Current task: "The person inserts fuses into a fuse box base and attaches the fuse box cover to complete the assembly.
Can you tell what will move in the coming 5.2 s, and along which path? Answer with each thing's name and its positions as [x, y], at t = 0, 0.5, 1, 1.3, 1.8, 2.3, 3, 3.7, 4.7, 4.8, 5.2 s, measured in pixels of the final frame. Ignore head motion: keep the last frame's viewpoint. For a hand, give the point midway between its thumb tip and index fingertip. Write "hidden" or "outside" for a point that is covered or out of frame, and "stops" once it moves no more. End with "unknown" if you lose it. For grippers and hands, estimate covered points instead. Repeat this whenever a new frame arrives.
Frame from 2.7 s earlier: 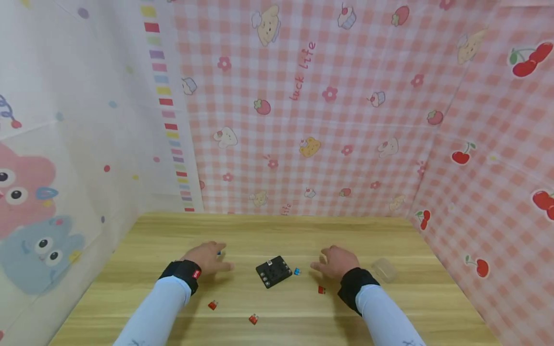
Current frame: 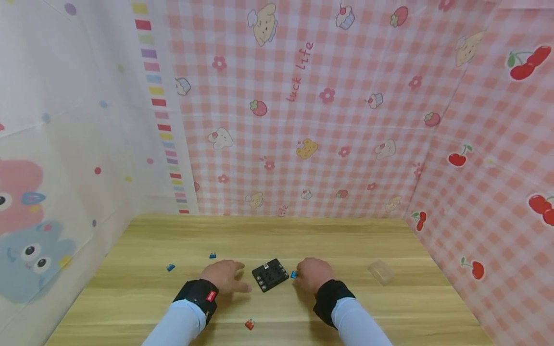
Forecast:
left hand: [247, 272] [247, 272] [245, 276] [245, 278] [245, 279] [246, 279] [246, 279] [249, 276] [260, 273] [262, 274] [266, 277]
right hand: [296, 274] [290, 273] [289, 274] [291, 273] [292, 272] [295, 270] [297, 270] [294, 269] [279, 260] stops

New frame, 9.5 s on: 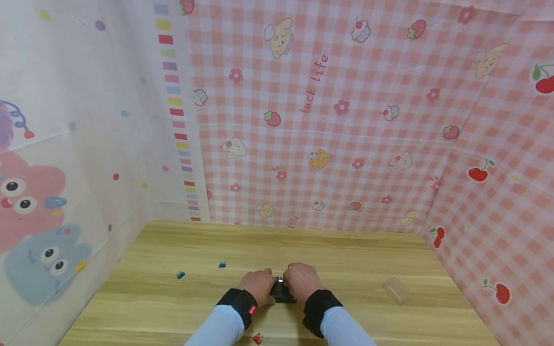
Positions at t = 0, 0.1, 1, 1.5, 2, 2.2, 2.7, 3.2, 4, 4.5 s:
left hand: [273, 289] [273, 289] [273, 289] [273, 289] [273, 289] [273, 289] [272, 288] [272, 288] [262, 282] [258, 284]
right hand: [287, 279] [287, 279] [287, 279] [287, 279] [286, 278] [286, 279] [285, 278] [284, 278] [293, 276] [307, 276]

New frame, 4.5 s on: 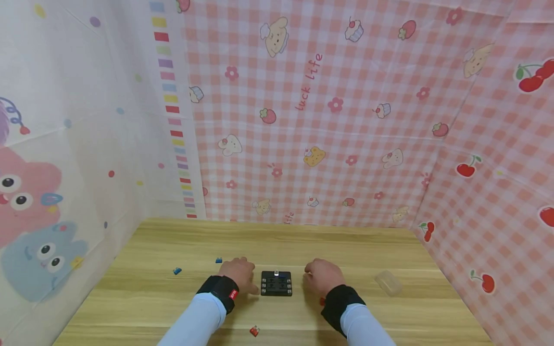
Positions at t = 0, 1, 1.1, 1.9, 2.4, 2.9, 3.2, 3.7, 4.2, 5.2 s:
red blade fuse: [322, 302] hidden hidden [322, 298] [320, 300] [321, 296] hidden hidden hidden [323, 285]
right hand: [303, 270] [317, 293] [319, 293] [321, 296] [320, 294] [319, 293] [320, 293] [321, 292] [321, 292] [317, 283]

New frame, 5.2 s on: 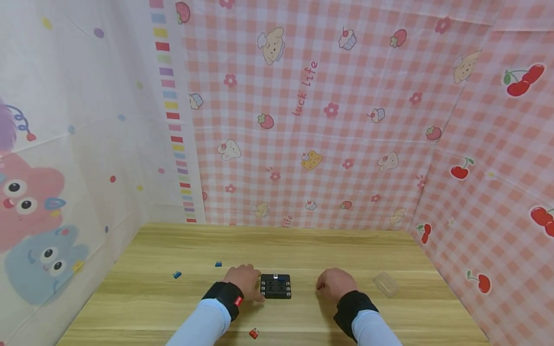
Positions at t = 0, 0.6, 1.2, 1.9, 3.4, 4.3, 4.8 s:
red blade fuse: [322, 286] [314, 282] [303, 281] [295, 279] [286, 280] [282, 280] hidden
right hand: [316, 285] [308, 280] [297, 280] [290, 278] [283, 276] [280, 279] [280, 280]

